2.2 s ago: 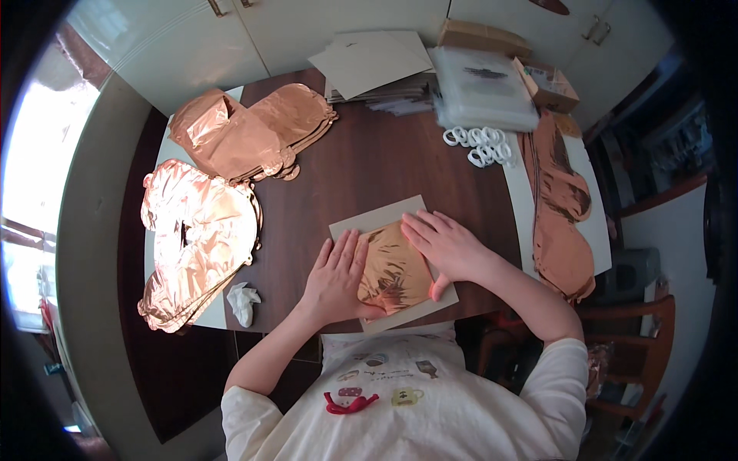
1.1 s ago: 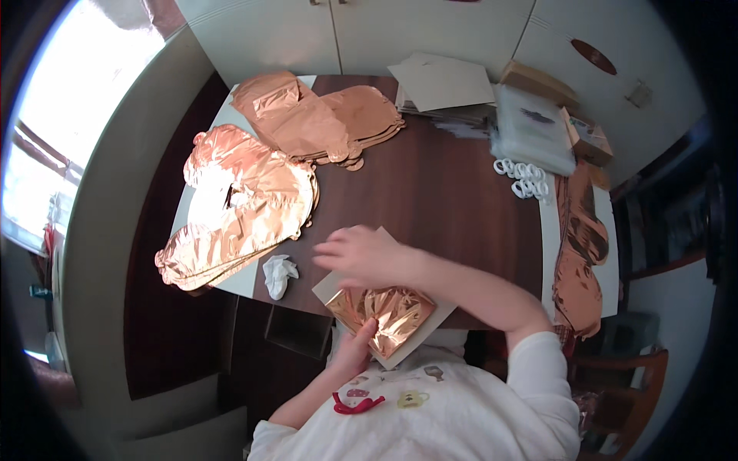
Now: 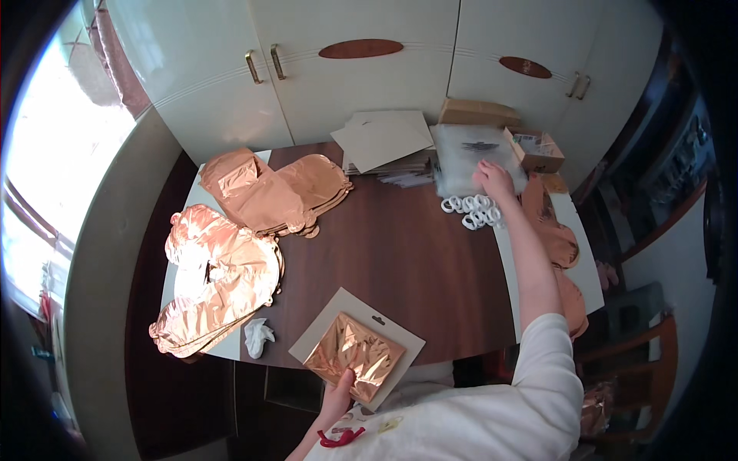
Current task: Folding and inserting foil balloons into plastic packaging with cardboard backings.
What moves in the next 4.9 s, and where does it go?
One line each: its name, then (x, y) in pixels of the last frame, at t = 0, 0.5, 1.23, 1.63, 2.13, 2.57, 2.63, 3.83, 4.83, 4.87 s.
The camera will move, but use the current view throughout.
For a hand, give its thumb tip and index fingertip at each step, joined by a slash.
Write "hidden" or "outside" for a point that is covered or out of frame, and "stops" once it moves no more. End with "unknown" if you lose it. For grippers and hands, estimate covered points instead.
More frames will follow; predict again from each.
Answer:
folded rose-gold foil balloon: (355, 356) (348, 358) (373, 359) (377, 357) (368, 346) (370, 350) (371, 352) (371, 353) (379, 347) (379, 347)
cardboard backing card: (357, 349) (351, 350) (377, 352) (383, 350) (373, 341) (373, 344) (374, 344) (374, 345) (380, 340) (380, 340)
clear plastic bag with printed warning: (475, 159) (449, 199) (408, 255) (412, 259) (416, 266) (419, 278) (418, 281) (389, 312) (382, 324) (383, 324)
left hand: (347, 370)/(350, 360) (341, 372)/(345, 363) (362, 372)/(369, 366) (367, 367)/(373, 364) (359, 359)/(367, 353) (361, 363)/(371, 359) (364, 365)/(371, 361) (377, 371)/(380, 363) (368, 376)/(375, 376) (369, 375)/(375, 376)
right hand: (475, 174)/(480, 161) (428, 218)/(436, 210) (409, 285)/(405, 272) (410, 287)/(399, 275) (410, 296)/(407, 292) (404, 312)/(408, 308) (402, 314)/(407, 311) (385, 342)/(383, 336) (384, 359)/(381, 353) (384, 359)/(381, 353)

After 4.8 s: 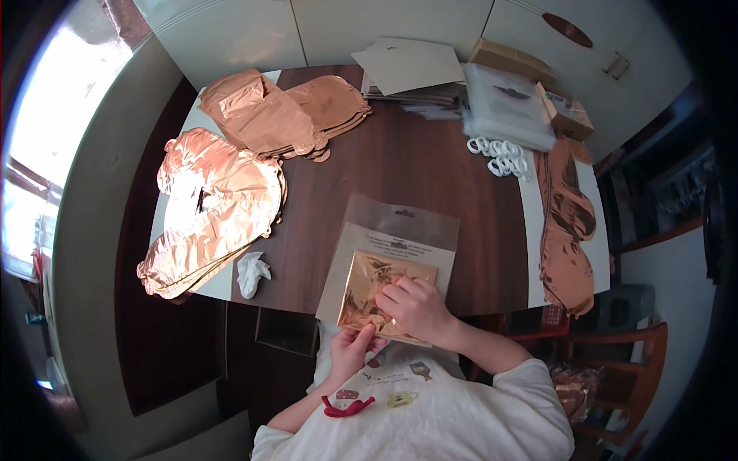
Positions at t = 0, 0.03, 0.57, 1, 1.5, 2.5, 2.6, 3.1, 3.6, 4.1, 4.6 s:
folded rose-gold foil balloon: (383, 293) (383, 292) (386, 285) (388, 282) (388, 282) (387, 271) (390, 272) (387, 264) (394, 243) (396, 235) (388, 231)
cardboard backing card: (385, 285) (385, 284) (385, 278) (387, 277) (387, 276) (386, 262) (388, 263) (386, 256) (392, 238) (396, 234) (387, 232)
clear plastic bag with printed warning: (391, 267) (391, 267) (388, 269) (388, 271) (388, 269) (386, 266) (388, 266) (385, 261) (393, 244) (399, 242) (390, 238)
small white ribbon coil: hidden hidden hidden hidden hidden hidden hidden hidden hidden (522, 174) (447, 235)
left hand: (368, 324)/(376, 324) (369, 324)/(376, 324) (370, 319)/(378, 319) (361, 318)/(374, 324) (351, 321)/(372, 317) (371, 342)/(372, 335) (363, 333)/(362, 314) (356, 303)/(356, 279) (348, 281)/(359, 260) (337, 259)/(346, 238) (337, 250)/(337, 239)
right hand: (389, 307)/(386, 301) (390, 307)/(387, 300) (378, 312)/(378, 305) (379, 322)/(378, 310) (383, 325)/(377, 309) (398, 320)/(402, 276) (406, 318)/(409, 277) (414, 302)/(414, 286) (426, 277)/(423, 269) (518, 173)/(520, 166) (465, 244)/(468, 239)

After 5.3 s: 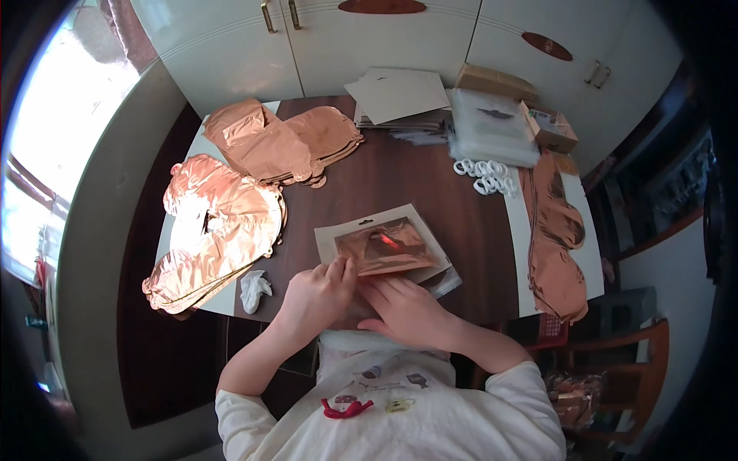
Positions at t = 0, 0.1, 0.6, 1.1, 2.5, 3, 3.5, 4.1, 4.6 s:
left hand: (338, 287)/(345, 262) (338, 291)/(345, 264) (342, 300)/(349, 277) (356, 280)/(354, 256) (382, 294)/(376, 239) stops
right hand: (361, 324)/(362, 281) (362, 322)/(371, 273) (398, 348)/(398, 306) (417, 311)/(416, 293) (430, 157)/(431, 156) (437, 248)/(432, 240) (439, 317)/(429, 309) (439, 310)/(428, 299) (424, 305)/(422, 282)

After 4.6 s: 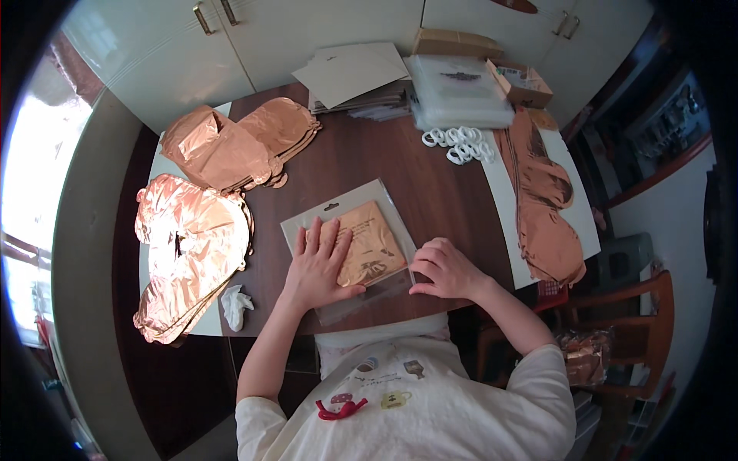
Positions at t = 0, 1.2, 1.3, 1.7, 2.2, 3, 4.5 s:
folded rose-gold foil balloon: (362, 247) (361, 247) (362, 247) (362, 247) (362, 247) (362, 247) (360, 279)
cardboard backing card: (352, 241) (350, 242) (351, 242) (351, 242) (351, 242) (351, 242) (354, 273)
clear plastic bag with printed warning: (355, 249) (339, 252) (340, 257) (340, 257) (340, 257) (340, 257) (352, 271)
thin clear adhesive liner strip: hidden hidden hidden (375, 295) (363, 355) (482, 276) (478, 274)
left hand: (363, 288)/(346, 230) (357, 270)/(349, 229) (359, 268)/(351, 228) (359, 270)/(351, 228) (360, 272)/(352, 229) (350, 353)/(349, 314) (317, 319)/(315, 314)
right hand: (413, 291)/(406, 268) (392, 291)/(384, 280) (362, 317)/(355, 305) (333, 324)/(334, 316) (351, 325)/(354, 321) (432, 328)/(422, 287) (421, 290)/(428, 290)

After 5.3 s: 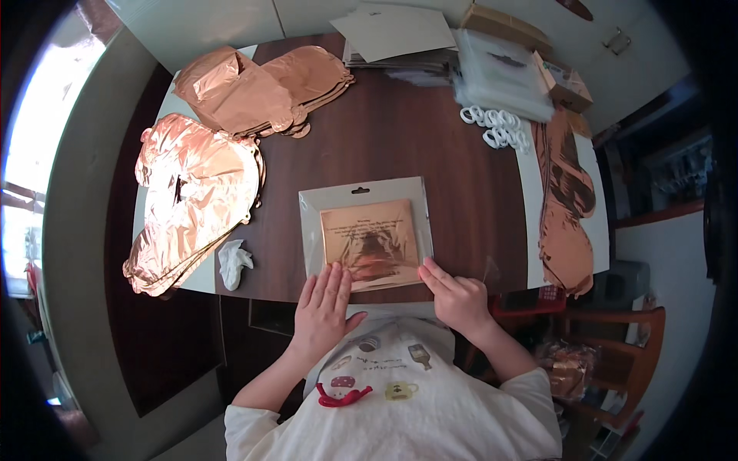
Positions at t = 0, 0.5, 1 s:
folded rose-gold foil balloon: (369, 245) (370, 281) (385, 262)
cardboard backing card: (366, 236) (365, 273) (385, 263)
clear plastic bag with printed warning: (366, 236) (365, 273) (385, 262)
left hand: (361, 313)/(346, 271) (310, 322)/(301, 313) (323, 277)/(321, 278)
right hand: (437, 284)/(422, 270) (436, 320)/(445, 304) (444, 273)/(452, 240)

